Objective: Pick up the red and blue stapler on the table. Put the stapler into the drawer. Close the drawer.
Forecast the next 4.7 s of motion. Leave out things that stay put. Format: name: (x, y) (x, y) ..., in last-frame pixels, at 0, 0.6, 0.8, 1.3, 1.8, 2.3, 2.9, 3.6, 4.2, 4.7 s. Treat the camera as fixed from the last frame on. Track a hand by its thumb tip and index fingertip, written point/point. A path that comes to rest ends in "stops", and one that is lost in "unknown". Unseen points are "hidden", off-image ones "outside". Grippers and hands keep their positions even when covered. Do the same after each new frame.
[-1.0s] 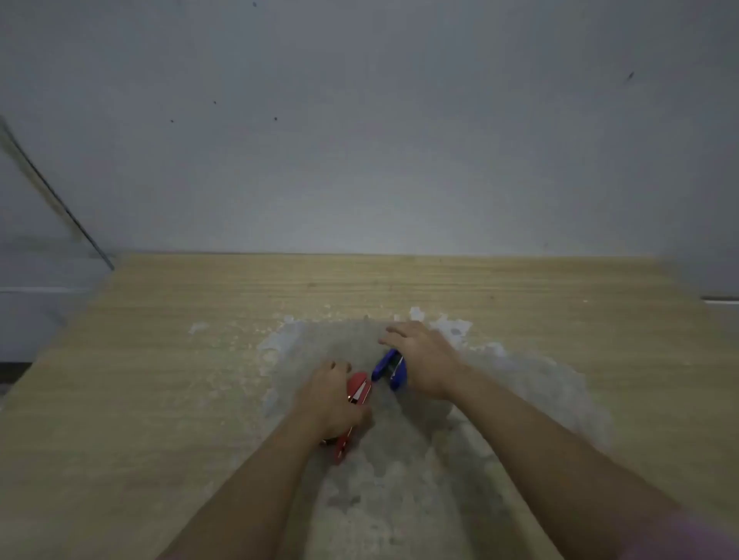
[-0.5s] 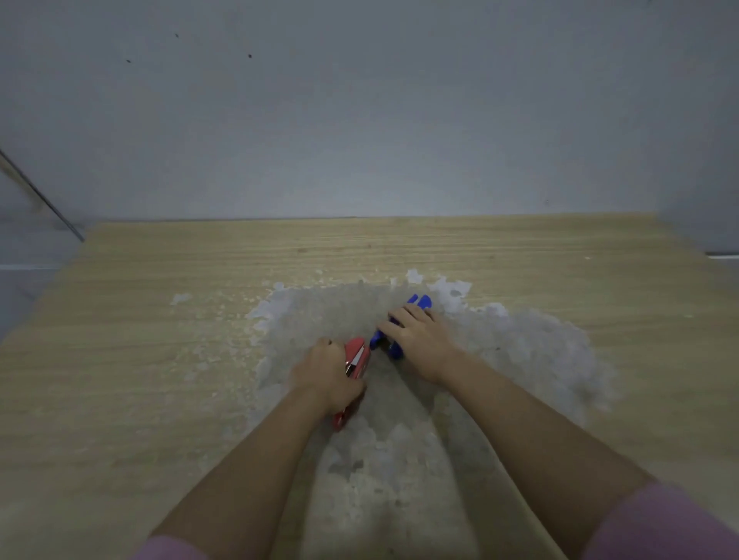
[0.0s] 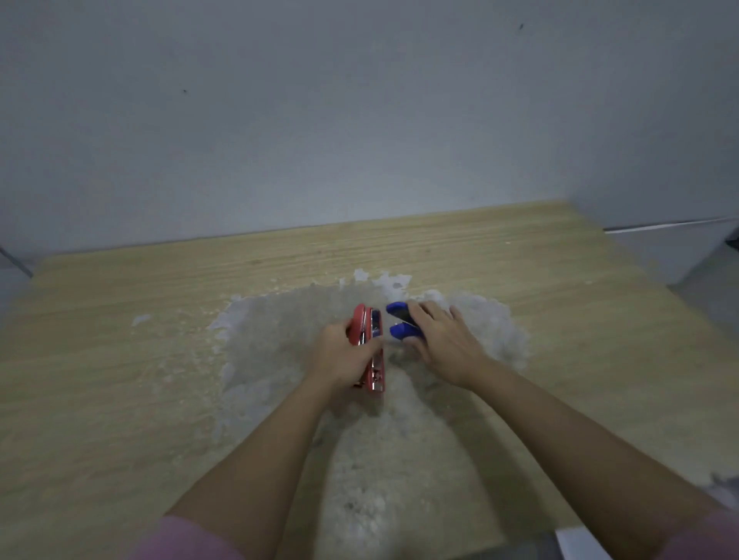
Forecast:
red stapler: (367, 346) (624, 397) (709, 456) (715, 546) (656, 539) (645, 552) outside outside hidden hidden
blue stapler: (405, 322) (661, 388) outside outside (682, 527) (669, 525) outside outside hidden hidden
white drawer: hidden (650, 538) (650, 538) (650, 538) (650, 538) (650, 538) (650, 538) (667, 531) (657, 492) (635, 492)
left hand: (383, 336)/(371, 324) (632, 379)/(606, 348) (720, 438)/(684, 402) (736, 555)/(699, 501) (649, 551)/(640, 500) outside/(626, 526) outside outside outside/(681, 538) outside/(651, 510)
right hand: (404, 333)/(403, 299) (655, 370)/(637, 348) outside/(725, 406) outside outside/(677, 526) (674, 536)/(644, 490) outside outside (700, 532)/(689, 518) (661, 513)/(653, 479)

